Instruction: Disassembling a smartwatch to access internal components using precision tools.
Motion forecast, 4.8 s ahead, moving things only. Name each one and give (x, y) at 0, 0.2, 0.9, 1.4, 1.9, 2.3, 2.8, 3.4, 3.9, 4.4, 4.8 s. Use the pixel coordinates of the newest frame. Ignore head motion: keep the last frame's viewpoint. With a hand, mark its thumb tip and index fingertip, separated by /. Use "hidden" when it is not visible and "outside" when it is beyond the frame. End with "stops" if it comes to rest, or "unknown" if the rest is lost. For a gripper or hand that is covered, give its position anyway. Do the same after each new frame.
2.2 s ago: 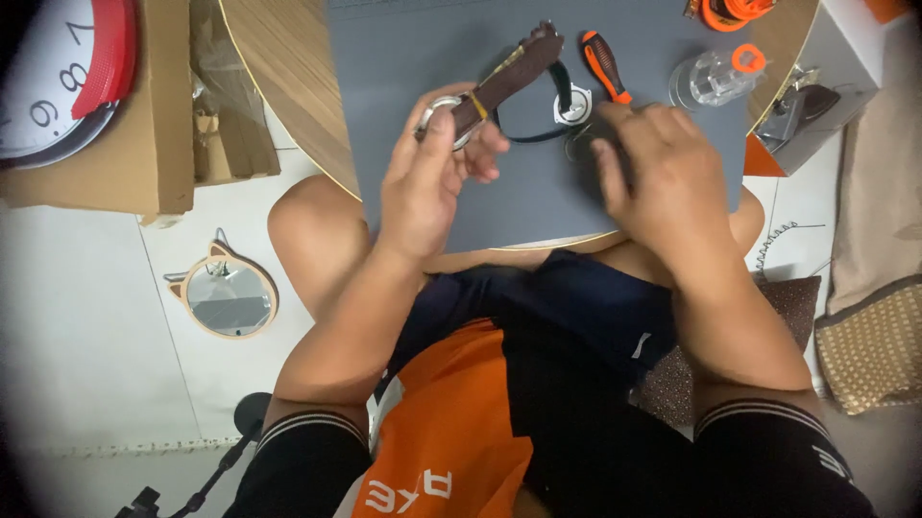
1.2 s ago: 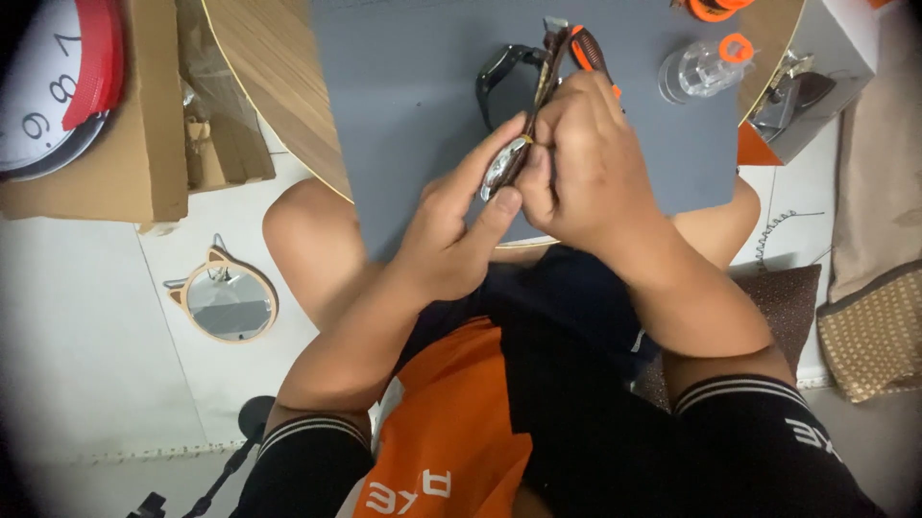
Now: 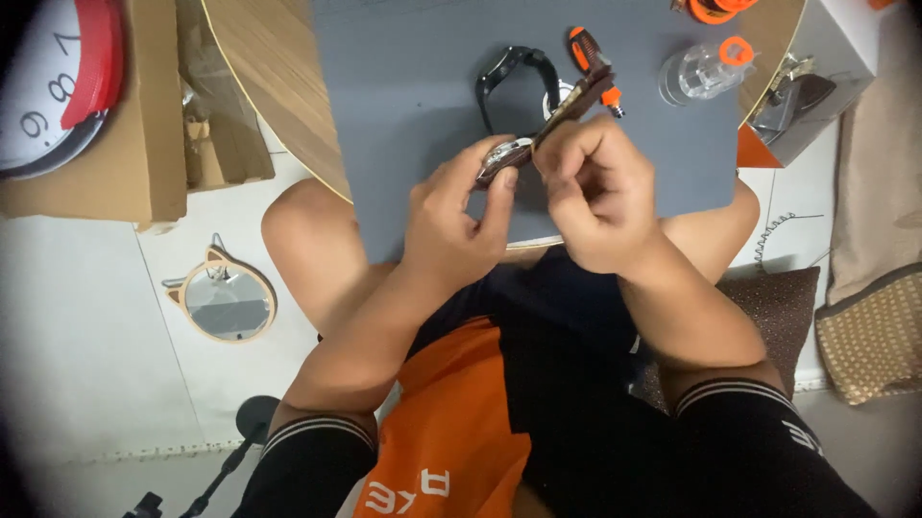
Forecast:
wristwatch with brown leather strap: (539, 135) (549, 139) (556, 152) (558, 137) (571, 171) (569, 157) (509, 110) (516, 127) (513, 126) (545, 117) (542, 116)
yellow rubber band: (536, 145) (549, 155) (570, 145) (587, 121) (601, 162) (580, 155) (535, 111) (518, 134) (516, 128) (537, 127) (533, 126)
left hand: (514, 168)/(517, 133) (521, 176)/(521, 143) (511, 181)/(530, 160) (499, 154)/(531, 134) (527, 154)/(540, 167) (550, 162)/(568, 114) (499, 114)/(529, 124) (496, 103)/(516, 166) (492, 120)/(531, 146) (522, 140)/(557, 114) (514, 133)/(548, 123)
right hand: (549, 168)/(561, 183) (555, 184)/(556, 184) (634, 129)/(663, 113) (703, 83)/(701, 75) (664, 114)/(664, 110) (621, 127)/(640, 98) (610, 104)/(610, 81) (535, 141)/(524, 124) (539, 144)/(587, 87) (541, 135)/(586, 119) (540, 124)/(578, 94)

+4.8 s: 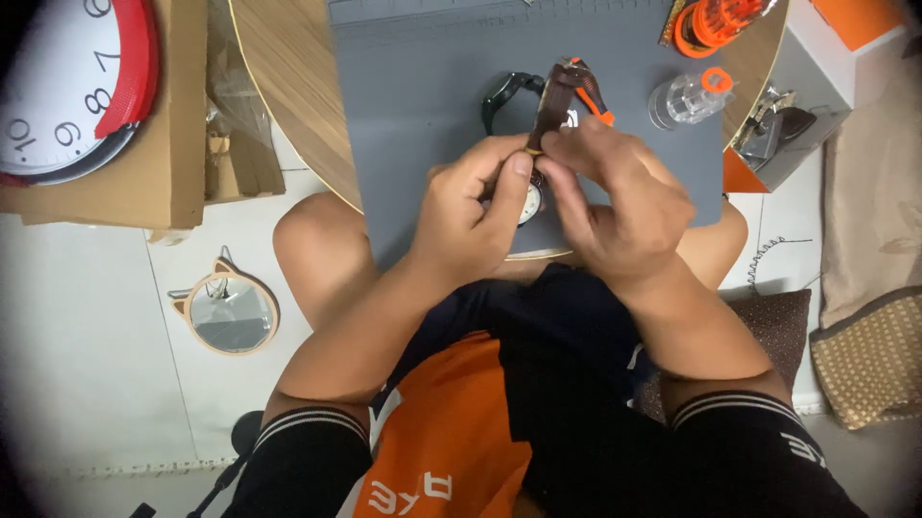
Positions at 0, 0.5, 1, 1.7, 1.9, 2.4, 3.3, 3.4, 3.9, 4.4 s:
wristwatch with brown leather strap: (542, 142) (537, 148) (530, 154) (533, 154) (543, 145) (514, 135) (512, 156) (513, 157) (522, 160) (537, 165)
yellow rubber band: (533, 151) (531, 157) (532, 152) (526, 146) (525, 144) (521, 139) (524, 168) (520, 172) (522, 181) (554, 171)
left hand: (516, 157)/(547, 148) (523, 172)/(546, 156) (522, 178)/(535, 157) (530, 178)/(518, 172) (529, 165)/(542, 141) (510, 144)/(514, 126) (523, 159)/(515, 153) (523, 163)/(514, 157) (522, 158)/(517, 173) (542, 182)/(539, 169)
right hand: (540, 150)/(574, 123) (538, 153)/(547, 181) (531, 165)/(551, 192) (532, 174)/(542, 194) (536, 164)/(546, 184) (524, 159)/(527, 109) (527, 171)/(521, 163) (527, 174)/(520, 167) (525, 199)/(547, 204) (572, 172)/(571, 189)

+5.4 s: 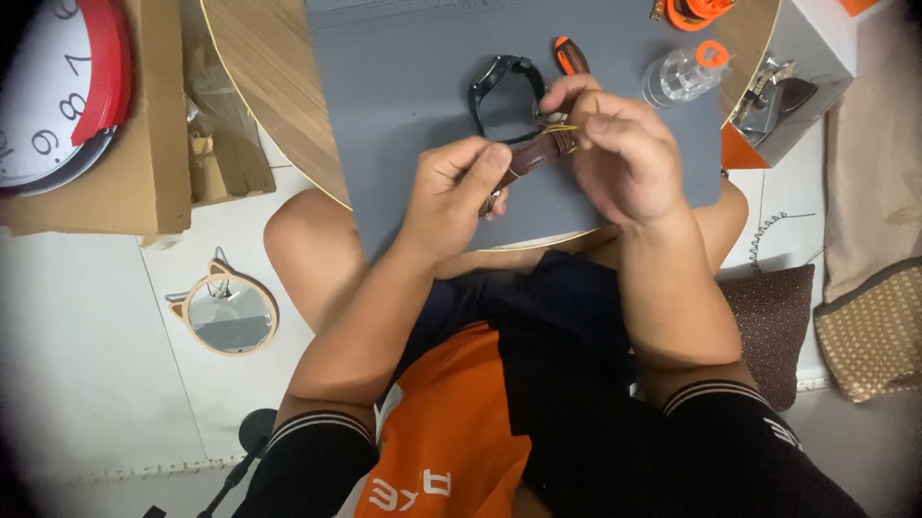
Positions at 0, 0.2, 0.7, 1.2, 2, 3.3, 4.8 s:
wristwatch with brown leather strap: (524, 155) (516, 131) (499, 127) (488, 128) (518, 140) (508, 126) hidden
yellow rubber band: (559, 129) (551, 117) (519, 126) (516, 141) (529, 142) (508, 150) (608, 157)
left hand: (500, 153)/(511, 180) (493, 131)/(515, 139) (469, 131)/(489, 143) (463, 125)/(496, 125) (496, 143)/(517, 130) (492, 140)/(501, 124) unknown
right hand: (595, 126)/(587, 149) (588, 111)/(576, 137) (566, 118)/(561, 135) (553, 142)/(547, 154) (551, 154)/(547, 143) (513, 157)/(512, 154) (615, 168)/(619, 164)

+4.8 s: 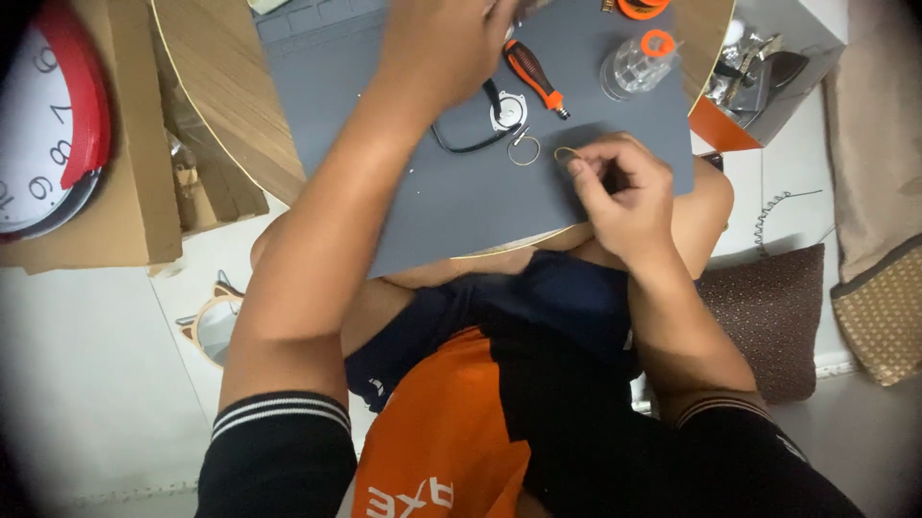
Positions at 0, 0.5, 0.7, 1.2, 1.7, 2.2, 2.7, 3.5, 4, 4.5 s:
black smartwatch: (473, 115) (439, 89) (415, 64) (419, 108) (490, 137) (480, 128) (497, 82) (489, 200) (490, 244) (421, 187)
yellow rubber band: (566, 155) (588, 143) (591, 134) (599, 106) hidden hidden hidden hidden hidden (549, 132)
right hand: (575, 165)/(578, 161) (604, 143)/(604, 144) (588, 151)/(590, 155) (561, 150)/(561, 114) (518, 43)/(523, 78) (499, 6)/(494, 5) (509, 9)/(508, 12) (487, 126)/(483, 147) (479, 180)/(482, 196) (541, 146)/(545, 141)

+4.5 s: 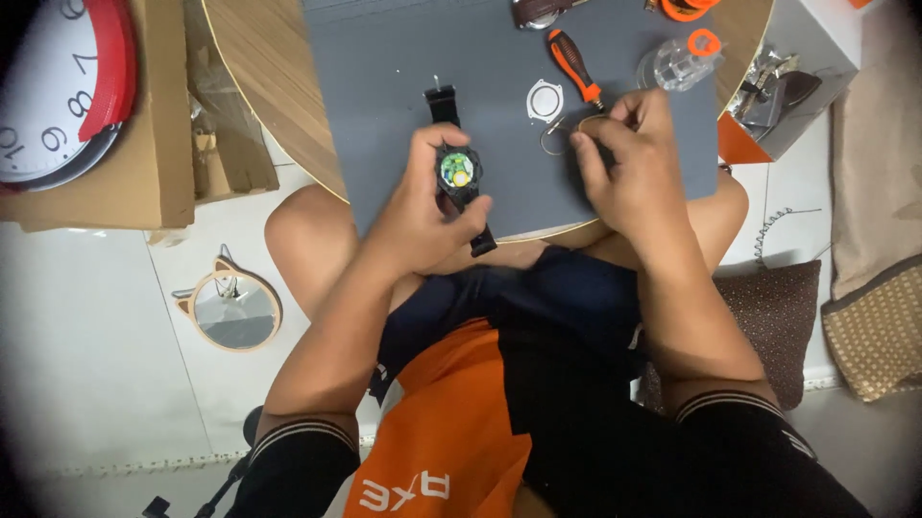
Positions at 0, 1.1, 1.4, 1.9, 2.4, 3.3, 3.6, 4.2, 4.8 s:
black smartwatch: (457, 170) (487, 126) (502, 118) (502, 113) stops
orange and black screwdriver: (573, 66) (573, 66) (573, 66) (589, 83) (600, 102) (514, 182) (482, 208) (477, 171) (459, 172)
left hand: (478, 207)/(460, 139) (480, 148)/(487, 85) (493, 141)/(490, 112) (574, 81)/(601, 61) (610, 111)/(631, 70) (545, 186)/(550, 137) (511, 193)/(530, 150) (480, 166)/(508, 138) (454, 143)/(486, 127)
right hand: (578, 137)/(582, 133) (575, 118)/(550, 75) (570, 130)/(551, 80) (636, 131)/(644, 110) (658, 143)/(698, 121) (586, 166)/(611, 123) (612, 135)/(616, 88) (607, 153)/(606, 128) (626, 476)/(611, 491)

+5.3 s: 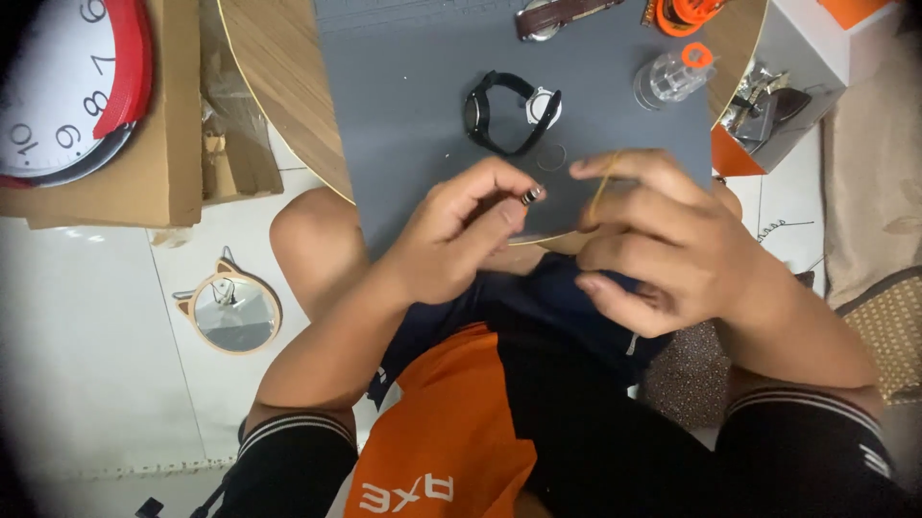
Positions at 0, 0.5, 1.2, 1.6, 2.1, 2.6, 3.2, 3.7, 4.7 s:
orange and black screwdriver: (510, 207) (504, 228) (503, 227) (483, 236) (494, 232) (504, 229) (451, 206) (447, 187) (522, 192)
yellow rubber band: (601, 190) (561, 225) (549, 239) (559, 255) (559, 241) (538, 248) (516, 230) (515, 231) (580, 158)
left hand: (512, 210)/(534, 198) (524, 235)/(532, 219) (538, 233)/(566, 207) (494, 194)/(517, 197) (544, 250)/(546, 238) (541, 240)/(559, 202) (440, 149)/(466, 158) (432, 131)/(455, 129) (558, 194)/(556, 175)
right hand: (578, 267)/(593, 259) (563, 285)/(585, 290) (554, 291)/(578, 295) (574, 346)/(594, 339) (815, 277)/(729, 102) (602, 373)/(550, 336) (552, 340)/(549, 335) (533, 357)/(539, 349) (744, 205)/(674, 86)

